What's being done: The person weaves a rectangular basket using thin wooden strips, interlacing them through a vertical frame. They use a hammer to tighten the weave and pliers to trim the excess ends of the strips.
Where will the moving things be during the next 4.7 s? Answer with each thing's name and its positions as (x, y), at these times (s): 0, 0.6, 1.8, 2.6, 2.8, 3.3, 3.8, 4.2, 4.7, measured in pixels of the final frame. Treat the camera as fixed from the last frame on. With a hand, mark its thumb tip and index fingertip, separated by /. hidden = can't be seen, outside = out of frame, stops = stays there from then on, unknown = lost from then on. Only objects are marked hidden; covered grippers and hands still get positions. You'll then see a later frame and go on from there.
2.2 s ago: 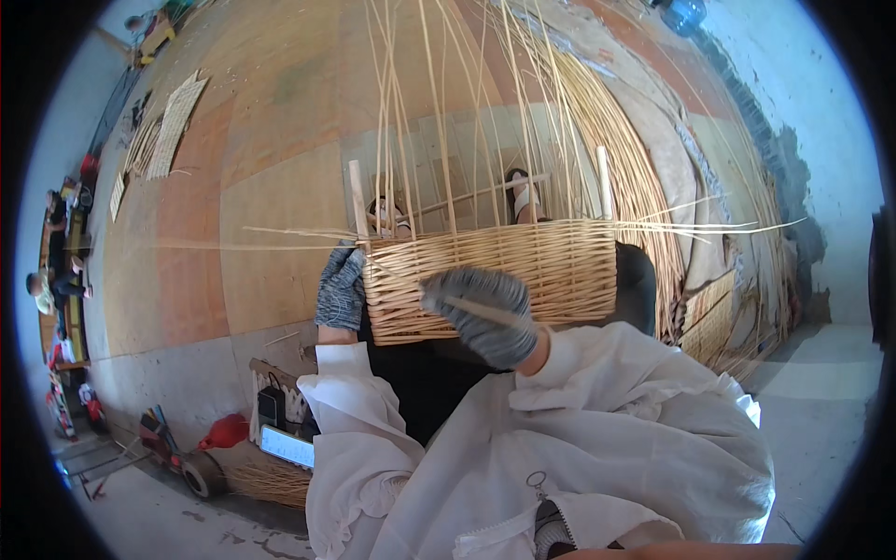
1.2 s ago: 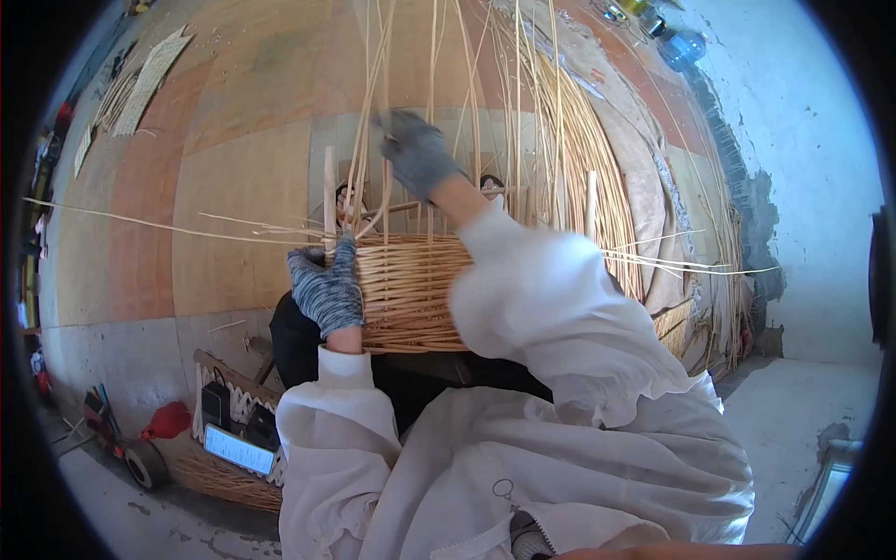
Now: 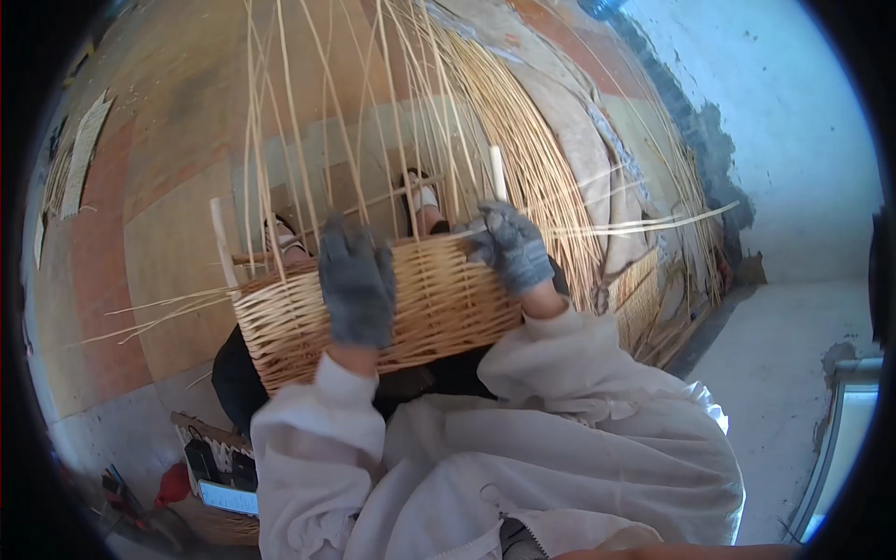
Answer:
rectangular wicker basket: (399, 305) (370, 311) (371, 312) (381, 315) (379, 307) (322, 336) (344, 327) (372, 307) (382, 295)
left hand: (386, 246)/(361, 219) (473, 250)/(439, 219) (276, 319)/(251, 307) (263, 324)/(241, 310) (256, 317)/(233, 297) (259, 312)/(233, 299) (262, 315)/(234, 299) (248, 316)/(222, 304) (250, 317)/(227, 307)
right hand: (487, 214)/(479, 203) (463, 174)/(465, 153) (289, 307)/(285, 278) (276, 312)/(271, 284) (247, 311)/(263, 285) (259, 276)/(265, 264) (272, 283)/(262, 265) (181, 394)/(150, 346) (261, 343)/(250, 301)

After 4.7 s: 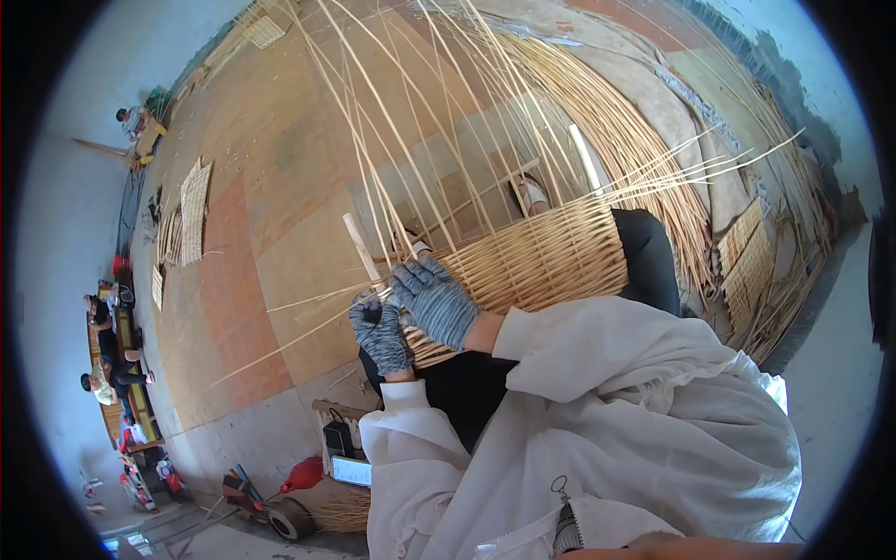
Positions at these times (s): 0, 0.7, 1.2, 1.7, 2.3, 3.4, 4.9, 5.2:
rectangular wicker basket: (504, 269) (496, 280) (490, 282) (498, 286) (481, 293) (494, 285) (492, 288) (501, 276)
left hand: (392, 300)/(372, 293) (384, 309)/(376, 302) (429, 284)/(404, 281) (455, 270)/(437, 256) (401, 300)/(384, 291) (451, 268)/(433, 252) (420, 286)/(402, 276) (453, 249)/(440, 232)
right hand: (403, 318)/(392, 285) (360, 339)/(350, 325) (430, 216)/(425, 195) (547, 208)/(545, 179) (376, 259)/(367, 250) (456, 208)/(448, 207) (547, 238)/(536, 226) (496, 245)/(486, 223)

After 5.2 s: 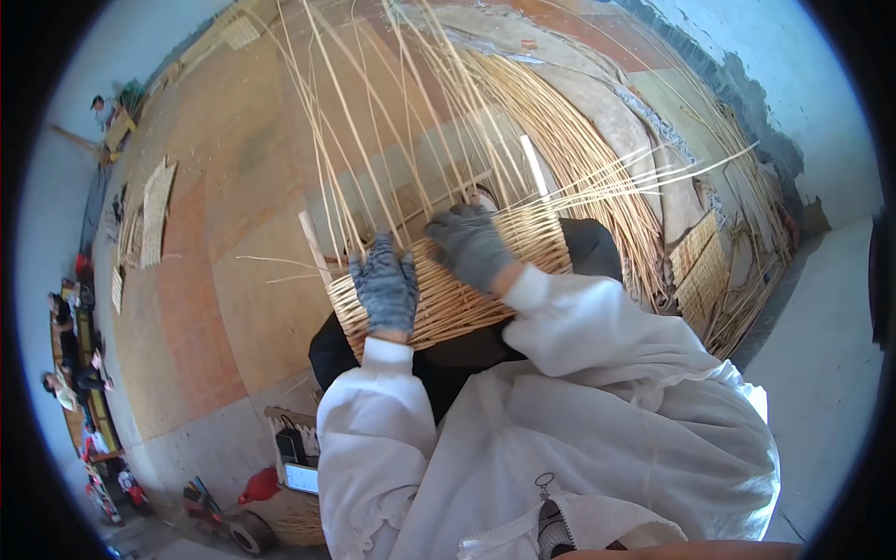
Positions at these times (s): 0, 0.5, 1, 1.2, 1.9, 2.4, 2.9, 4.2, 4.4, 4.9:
rectangular wicker basket: (448, 280) (457, 286) (452, 280) (454, 281) (438, 303) (455, 291) (435, 299) (462, 300) (457, 303) (466, 298)
wooden brace stick: hidden hidden hidden hidden hidden hidden hidden (530, 87) (405, 206) (419, 203)
left hand: (402, 253)/(390, 236) (385, 256)/(391, 277) (422, 226)/(406, 196) (428, 219)/(412, 187) (548, 237)/(518, 209) (612, 272)/(585, 246) (572, 231)/(545, 216) (267, 297)/(280, 288) (265, 255)/(293, 247) (288, 251)/(298, 244)
right hand: (443, 249)/(434, 227) (425, 300)/(410, 279) (503, 237)/(506, 231) (492, 236)/(497, 233) (591, 257)/(589, 250) (587, 266)/(582, 255) (598, 261)/(594, 256) (616, 106)/(611, 100) (556, 167)/(549, 154) (544, 181)/(535, 163)

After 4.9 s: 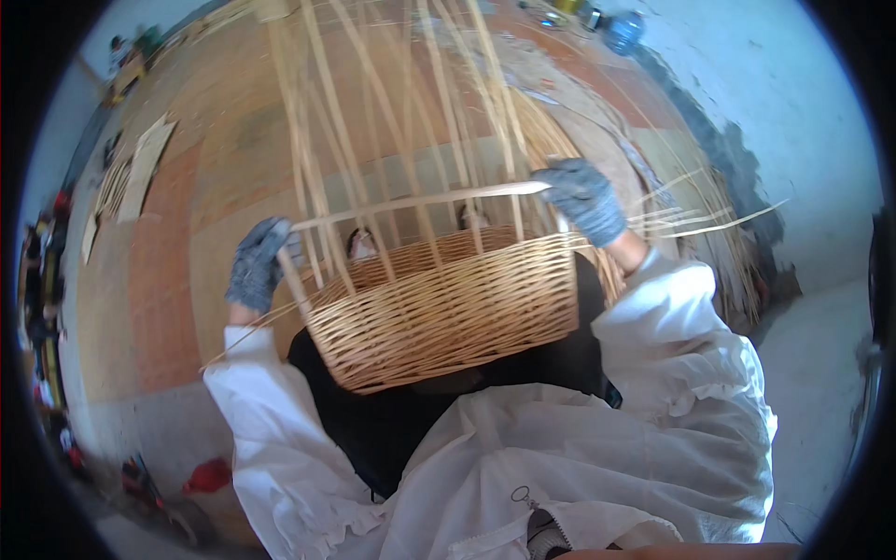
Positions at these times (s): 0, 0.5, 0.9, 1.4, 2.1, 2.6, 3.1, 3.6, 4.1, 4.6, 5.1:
rectangular wicker basket: (445, 308) (449, 305) (449, 308) (449, 306) (453, 304) (466, 312) (434, 309) (447, 313) (478, 301) (473, 305) (467, 304)
wooden brace stick: (420, 200) (429, 211) (424, 224) (425, 221) (420, 224) (421, 228) (411, 211) (423, 213) hidden hidden hidden
left hand: (272, 229)/(282, 225) (268, 233)/(276, 230) (262, 236)/(270, 234) (264, 234)/(270, 234) (263, 238)/(265, 248) (186, 297)/(191, 286) (572, 262)/(538, 223) (593, 280)/(562, 235) (400, 297)/(386, 268) (404, 299)/(393, 288) (403, 303)/(379, 281)
right hand: (540, 200)/(535, 182) (540, 200)/(535, 188) (536, 217)/(525, 210) (529, 218)/(523, 208) (531, 231)/(522, 207) (584, 271)/(585, 247) (546, 309)/(562, 273) (599, 283)/(588, 273) (537, 271)/(543, 254) (532, 290)/(546, 265) (449, 240)/(441, 247)

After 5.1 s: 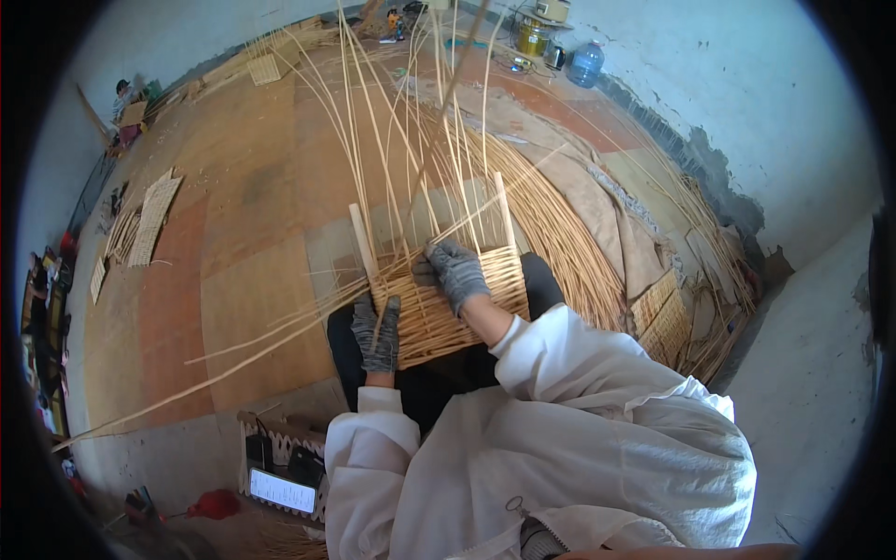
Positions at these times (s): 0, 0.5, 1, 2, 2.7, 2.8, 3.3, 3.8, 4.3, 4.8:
rectangular wicker basket: (448, 301) (445, 305) (447, 304) (438, 307) (446, 306) (451, 303) (457, 297) (467, 288) (482, 290) (460, 299)
left hand: (394, 299)/(374, 283) (392, 303)/(370, 290) (397, 300)/(371, 283) (510, 271)/(477, 244) (515, 275)/(500, 255) (516, 275)/(501, 257) (490, 259)/(483, 252) (477, 232)/(473, 211) (482, 261)/(474, 246) (503, 269)/(497, 235)
right hand: (429, 246)/(424, 254) (395, 273)/(390, 240) (383, 276)/(387, 271) (495, 196)/(500, 180) (533, 245)/(521, 250) (537, 249)/(526, 252) (510, 238)/(507, 225) (477, 246)/(485, 244) (512, 240)/(507, 237) (472, 252)/(472, 248)

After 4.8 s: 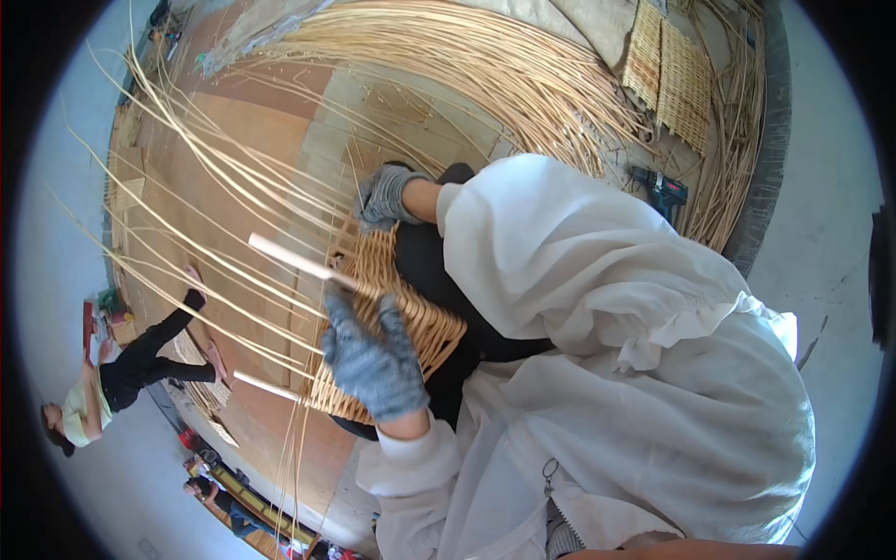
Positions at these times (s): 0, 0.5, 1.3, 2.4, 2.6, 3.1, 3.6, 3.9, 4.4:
rectangular wicker basket: (385, 325) (368, 318) (374, 345) (378, 356) (372, 369) (381, 357) (377, 372) (372, 375) (384, 354)
left hand: (380, 296)/(331, 279) (391, 240)/(374, 240) (338, 394)/(321, 393) (353, 358)/(320, 370) (363, 357)/(322, 366) (385, 318)/(346, 316) (345, 387)/(316, 394) (346, 385)/(321, 385) (347, 380)/(325, 385)
right hand: (365, 220)/(364, 209) (313, 220)/(305, 215) (373, 421)/(362, 413) (263, 293)/(254, 280) (328, 291)/(312, 280) (400, 229)/(383, 199) (328, 359)/(324, 358) (292, 316)/(292, 310) (328, 340)/(324, 316)

